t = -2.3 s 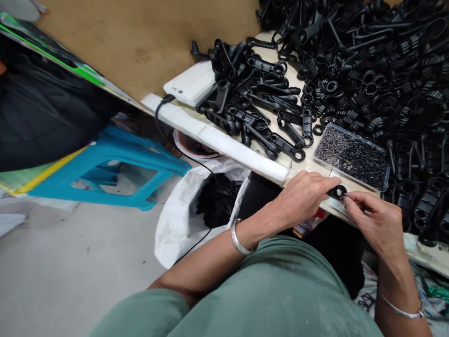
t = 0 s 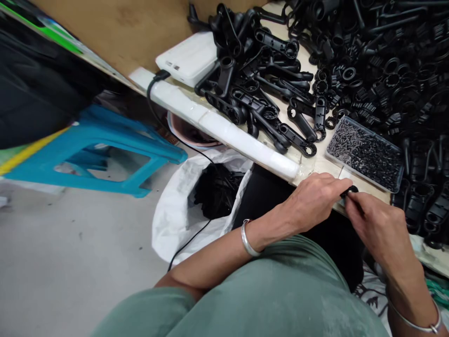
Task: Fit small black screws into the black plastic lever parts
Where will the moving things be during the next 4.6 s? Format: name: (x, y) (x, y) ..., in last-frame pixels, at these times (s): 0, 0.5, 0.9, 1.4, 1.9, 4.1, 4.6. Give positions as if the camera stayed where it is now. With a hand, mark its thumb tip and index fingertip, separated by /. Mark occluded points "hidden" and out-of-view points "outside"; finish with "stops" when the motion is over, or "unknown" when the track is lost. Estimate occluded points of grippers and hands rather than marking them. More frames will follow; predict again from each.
black plastic lever: (347, 192) (347, 193) (348, 193) (345, 192) (354, 197) hidden hidden
left hand: (333, 192)/(345, 192) (334, 193)/(347, 194) (334, 193)/(349, 195) (336, 193)/(350, 184) (352, 199)/(364, 190) (303, 132)/(313, 135) (328, 112)/(322, 122)

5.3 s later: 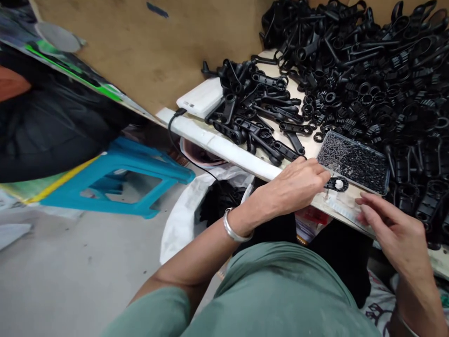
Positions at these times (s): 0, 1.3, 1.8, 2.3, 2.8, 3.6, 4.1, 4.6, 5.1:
black plastic lever: (330, 183) (336, 189) (339, 190) (340, 191) (341, 191) (327, 187) stops
left hand: (319, 185)/(319, 185) (325, 190)/(331, 190) (330, 191)/(333, 192) (330, 191)/(339, 189) (333, 190)/(342, 188) (317, 185)/(320, 191) (328, 152)/(328, 164) (327, 149)/(329, 160) (326, 151)/(324, 162)
right hand: (364, 207)/(359, 196) (356, 196)/(354, 185) (353, 191)/(350, 184) (351, 192)/(351, 182) (350, 188)/(349, 186) (378, 188)/(379, 183) (350, 161)/(348, 158) (360, 166)/(356, 167) (359, 173)/(360, 170)

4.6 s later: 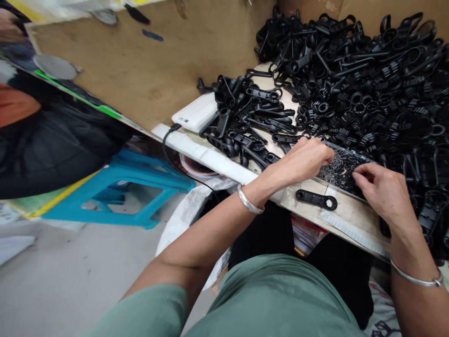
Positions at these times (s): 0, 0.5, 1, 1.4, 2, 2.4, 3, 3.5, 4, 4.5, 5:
black plastic lever: (316, 199) (316, 199) (316, 199) (316, 199) (316, 199) (316, 199) (320, 203) (324, 207) stops
small black screw: hidden (355, 182) (354, 188) (351, 188) (348, 192) (349, 193) (338, 206) (332, 206) hidden hidden hidden
left hand: (320, 160)/(323, 171) (320, 161)/(318, 172) (345, 179)/(343, 176) (356, 194)/(348, 186) (354, 198)/(348, 191) (350, 198)/(350, 193) (312, 202)/(317, 204) (314, 206)/(321, 208) (314, 206)/(324, 207) (316, 207)/(324, 208) (315, 206)/(324, 211)
right hand: (355, 175)/(352, 177) (354, 184)/(355, 180) (355, 190)/(355, 185) (355, 196)/(358, 188) (347, 195)/(351, 189) (351, 195)/(348, 193) (342, 208)/(339, 210) (335, 210)/(331, 211) (331, 211)/(331, 211) (334, 208)/(334, 217) (335, 209)/(335, 219)

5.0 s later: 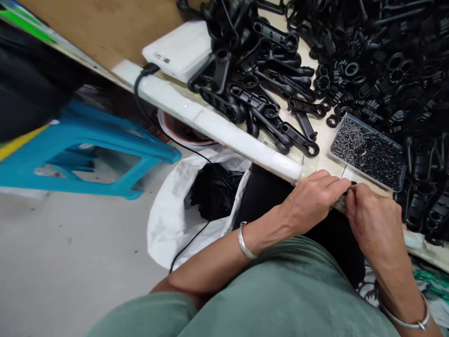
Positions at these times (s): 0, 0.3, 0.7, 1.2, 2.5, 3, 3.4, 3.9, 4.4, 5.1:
black plastic lever: (347, 189) (346, 188) (359, 197) (362, 199) hidden hidden hidden hidden hidden hidden
black plastic lever: (300, 139) (300, 139) (300, 139) (300, 139) (300, 139) (304, 139) (319, 146) (339, 181) stops
left hand: (336, 188)/(343, 194) (337, 188)/(345, 186) (353, 197)/(357, 193) (357, 207)/(365, 204) (303, 146)/(311, 145) (303, 139)/(305, 147) (322, 146)/(318, 153) (340, 171)/(331, 176) (353, 143)/(345, 156) (333, 183)/(327, 188)
right hand: (353, 193)/(350, 201) (349, 192)/(347, 200) (360, 201)/(370, 183) (360, 196)/(370, 184) unknown

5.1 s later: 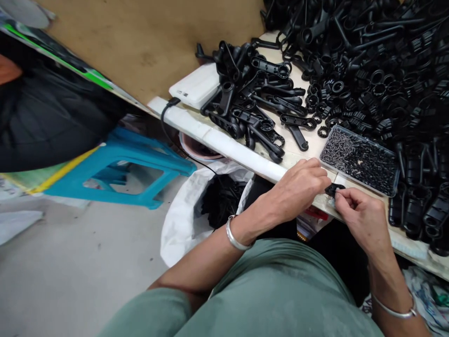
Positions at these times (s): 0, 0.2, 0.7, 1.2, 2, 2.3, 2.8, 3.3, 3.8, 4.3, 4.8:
small black screw: hidden hidden hidden hidden hidden (373, 168) (372, 176) (371, 182) (369, 187) stops
left hand: (324, 189)/(319, 194) (324, 189)/(318, 194) (323, 189)/(317, 194) (328, 181)/(324, 185) (337, 154)/(331, 164) (335, 151)/(333, 165) (366, 175)/(366, 174) (364, 182)/(365, 181) (365, 187)/(364, 184) (363, 187)/(361, 183) (366, 195)/(365, 194)
right hand: (338, 196)/(335, 203) (340, 199)/(337, 208) (342, 201)/(341, 212) (367, 187)/(361, 189) (367, 167)/(360, 168) (373, 169)/(370, 168) (377, 181)/(375, 175) (379, 188)/(374, 179) (384, 196)/(382, 190) (379, 200)/(377, 193) (371, 198)/(380, 194)

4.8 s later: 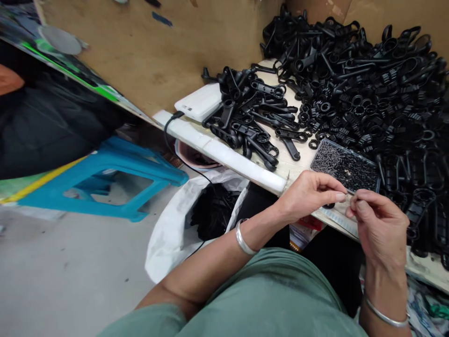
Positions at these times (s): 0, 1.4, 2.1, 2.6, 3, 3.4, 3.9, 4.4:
black plastic lever: (326, 204) hidden (320, 197) (324, 203) stops
small black screw: (351, 194) (345, 199) (340, 205) (334, 205) hidden hidden hidden hidden
left hand: (348, 198)/(348, 198) (343, 201)/(348, 201) (313, 197)/(314, 199) (317, 205)/(320, 203) (317, 205)/(319, 204) (318, 203)/(319, 205) (318, 204)/(321, 205) (316, 202)/(324, 196)
right hand: (353, 201)/(360, 198) (347, 203)/(350, 199) (345, 209)/(345, 208) (339, 211)/(335, 211) (334, 211)/(326, 209) (329, 212)/(323, 212) (334, 204)/(330, 202) (330, 205)/(325, 210)

